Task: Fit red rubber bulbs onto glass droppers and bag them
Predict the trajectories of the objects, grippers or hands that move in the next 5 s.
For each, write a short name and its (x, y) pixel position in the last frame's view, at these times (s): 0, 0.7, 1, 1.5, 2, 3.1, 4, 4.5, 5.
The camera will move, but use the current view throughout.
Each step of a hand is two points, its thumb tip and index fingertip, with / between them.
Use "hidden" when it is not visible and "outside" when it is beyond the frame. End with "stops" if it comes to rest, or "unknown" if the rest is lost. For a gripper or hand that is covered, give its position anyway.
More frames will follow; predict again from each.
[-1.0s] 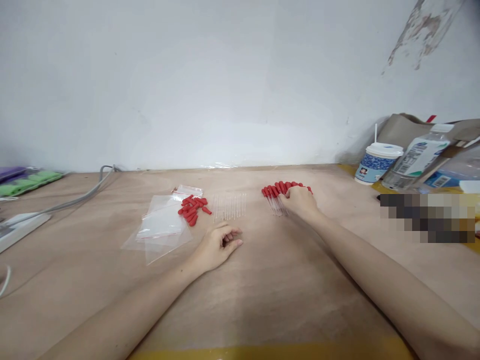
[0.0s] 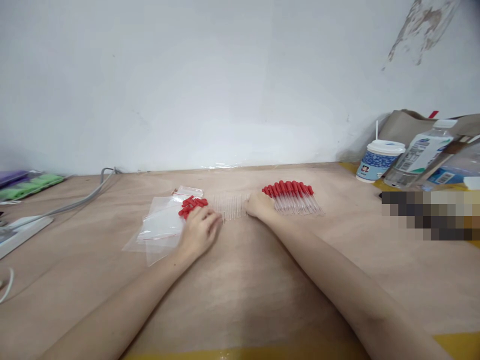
red rubber bulb: hidden hidden (238, 230) (238, 232) (242, 240) (240, 244) (262, 190) (262, 193) hidden
clear glass dropper tube: hidden (260, 211) (259, 225) (253, 235) (253, 239) (253, 243) (266, 201) hidden hidden
left hand: (219, 220)/(222, 219) (212, 215)/(217, 214) (241, 234)/(240, 228) (242, 234)/(244, 235) (244, 242)/(248, 245) (245, 248)/(248, 246) (235, 232)/(238, 231) (235, 232)/(238, 231) (202, 197)/(200, 192)
right hand: (248, 201)/(251, 201) (268, 217)/(263, 213) (270, 230)/(262, 227) (262, 240)/(254, 237) (262, 239)/(255, 240) (256, 242)/(257, 252) (265, 198)/(268, 204) (263, 197)/(269, 203) (246, 201)/(250, 203)

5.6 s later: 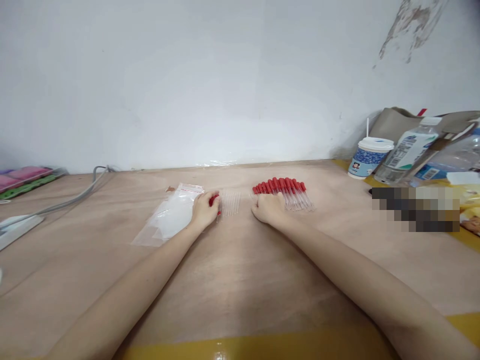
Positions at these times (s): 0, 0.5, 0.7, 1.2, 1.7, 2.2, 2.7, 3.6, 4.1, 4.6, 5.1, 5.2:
red rubber bulb: hidden hidden hidden (222, 225) (225, 226) (231, 236) (227, 233) (225, 230) (253, 186) stops
clear glass dropper tube: hidden hidden hidden (250, 214) (243, 227) (245, 234) (244, 230) (241, 231) (258, 197) hidden hidden hidden
pile of red rubber bulbs: (213, 204) (210, 210) (202, 207) stops
left hand: (218, 198)/(220, 194) (203, 192)/(198, 182) (199, 194)/(194, 184) (229, 229)/(230, 220) (230, 231)/(234, 227) (235, 240)/(237, 244) (234, 236)/(236, 234) (232, 233)/(235, 228) (231, 232)/(234, 228) (226, 226)/(228, 221) (218, 218)/(217, 217) (218, 218)/(216, 217)
right hand: (256, 204)/(259, 208) (262, 204)/(265, 207) (266, 205)/(268, 208) (261, 217)/(255, 218) (253, 230)/(250, 233) (253, 233)/(253, 238) (255, 230)/(252, 234) (248, 232)/(251, 240) (262, 195)/(265, 202) (258, 195)/(264, 201) (252, 203)/(257, 207) (251, 203)/(256, 208)

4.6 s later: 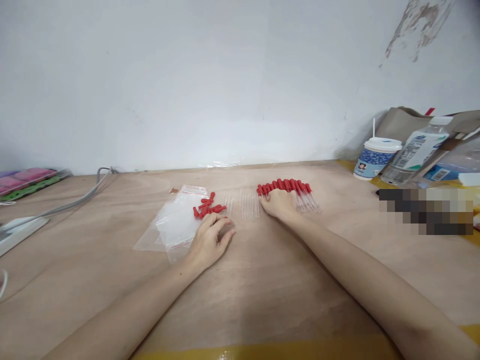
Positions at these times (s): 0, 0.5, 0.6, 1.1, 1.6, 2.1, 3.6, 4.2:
red rubber bulb: hidden hidden hidden (233, 228) (234, 230) (234, 233) (236, 241) (265, 188)
clear glass dropper tube: hidden hidden hidden (254, 213) (250, 228) (248, 233) (250, 239) (271, 198)
left hand: (231, 228)/(233, 223) (223, 220)/(221, 219) (222, 220)/(220, 219) (234, 232)/(237, 221) (236, 233)/(240, 230) (237, 235)/(241, 236) (242, 243)/(244, 239) (241, 235)/(236, 247)
right hand: (263, 196)/(269, 203) (257, 204)/(262, 209) (256, 205)/(260, 210) (263, 218)/(256, 216) (262, 231)/(256, 230) (259, 236)/(254, 237) (255, 236)/(257, 245) (273, 199)/(277, 207)

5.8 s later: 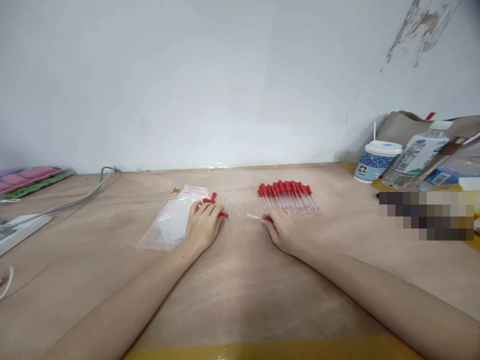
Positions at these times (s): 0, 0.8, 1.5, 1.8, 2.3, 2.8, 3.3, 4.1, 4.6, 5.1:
red rubber bulb: (223, 215) (233, 227) (240, 237) (239, 237) (236, 234) (236, 236) (236, 235) hidden hidden hidden
clear glass dropper tube: (256, 218) (252, 226) (252, 235) (253, 234) (251, 233) (250, 235) (249, 234) hidden hidden hidden
red rubber bulb: hidden hidden hidden hidden hidden hidden hidden hidden (215, 218) (227, 219)
clear glass dropper tube: hidden hidden hidden hidden hidden hidden hidden hidden (246, 206) (257, 213)
left hand: (220, 215)/(224, 212) (238, 231)/(239, 226) (242, 240)/(246, 242) (244, 239)/(248, 240) (241, 237)/(244, 235) (242, 241)/(244, 236) (241, 239)/(243, 231) (232, 229)/(220, 225) (218, 220)/(214, 218) (223, 225)/(231, 212)
right hand: (266, 221)/(263, 222) (262, 229)/(259, 229) (261, 234)/(258, 238) (261, 234)/(257, 236) (261, 233)/(258, 237) (256, 235)/(256, 242) (257, 236)/(257, 243) (270, 195)/(276, 204) (248, 206)/(252, 212) (267, 218)/(259, 215)

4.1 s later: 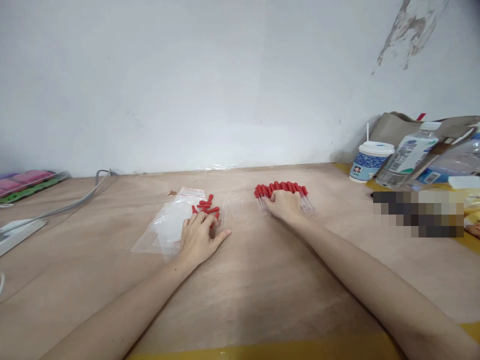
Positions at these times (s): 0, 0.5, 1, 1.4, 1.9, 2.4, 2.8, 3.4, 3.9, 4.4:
red rubber bulb: hidden (211, 220) (224, 221) (232, 231) (235, 236) (236, 237) (235, 240) (234, 237) (266, 186) hidden
clear glass dropper tube: hidden (243, 208) (253, 214) (248, 229) (249, 237) (250, 236) (250, 238) (248, 236) (272, 197) hidden
left hand: (229, 231)/(216, 227) (214, 222)/(211, 220) (220, 227)/(228, 214) (237, 234)/(237, 233) (238, 239)/(241, 241) (242, 242)/(244, 238) (241, 244)/(242, 241) (240, 241)/(241, 237) (226, 230)/(227, 220) (226, 228)/(220, 220)
right hand: (267, 197)/(272, 205) (245, 208)/(249, 214) (263, 219)/(256, 217) (258, 232)/(252, 230) (257, 240)/(252, 242) (260, 238)/(253, 238) (261, 238)/(257, 241) (254, 238)/(255, 244) (273, 197)/(277, 205) (265, 199)/(271, 205)

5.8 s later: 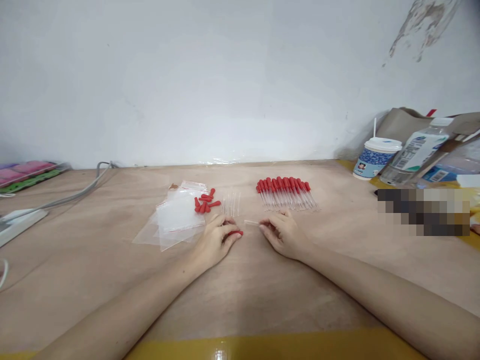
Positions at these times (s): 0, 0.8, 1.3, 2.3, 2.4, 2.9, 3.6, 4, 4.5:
red rubber bulb: (238, 233) (238, 231) (239, 236) (242, 225) (251, 204) (254, 188) stops
clear glass dropper tube: (253, 222) (252, 232) (253, 235) (254, 230) (260, 214) hidden hidden hidden (254, 201)
red rubber bulb: hidden hidden hidden hidden hidden hidden (205, 210) (205, 209) (232, 228)
clear glass dropper tube: hidden hidden hidden hidden hidden hidden (241, 202) (245, 201) (264, 210)
left hand: (239, 232)/(242, 233) (240, 233)/(244, 235) (243, 240)/(246, 240) (236, 230)/(239, 219) (226, 220)/(227, 211) (213, 214)/(212, 205) (210, 211)/(209, 209) (208, 207)/(209, 206) (224, 233)/(230, 230)
right hand: (264, 226)/(262, 228) (260, 234)/(257, 236) (261, 234)/(259, 238) (260, 230)/(262, 238) (264, 219)/(265, 227) (256, 195)/(259, 199) (242, 199)/(246, 204) (251, 204)/(254, 205) (271, 218)/(264, 213)

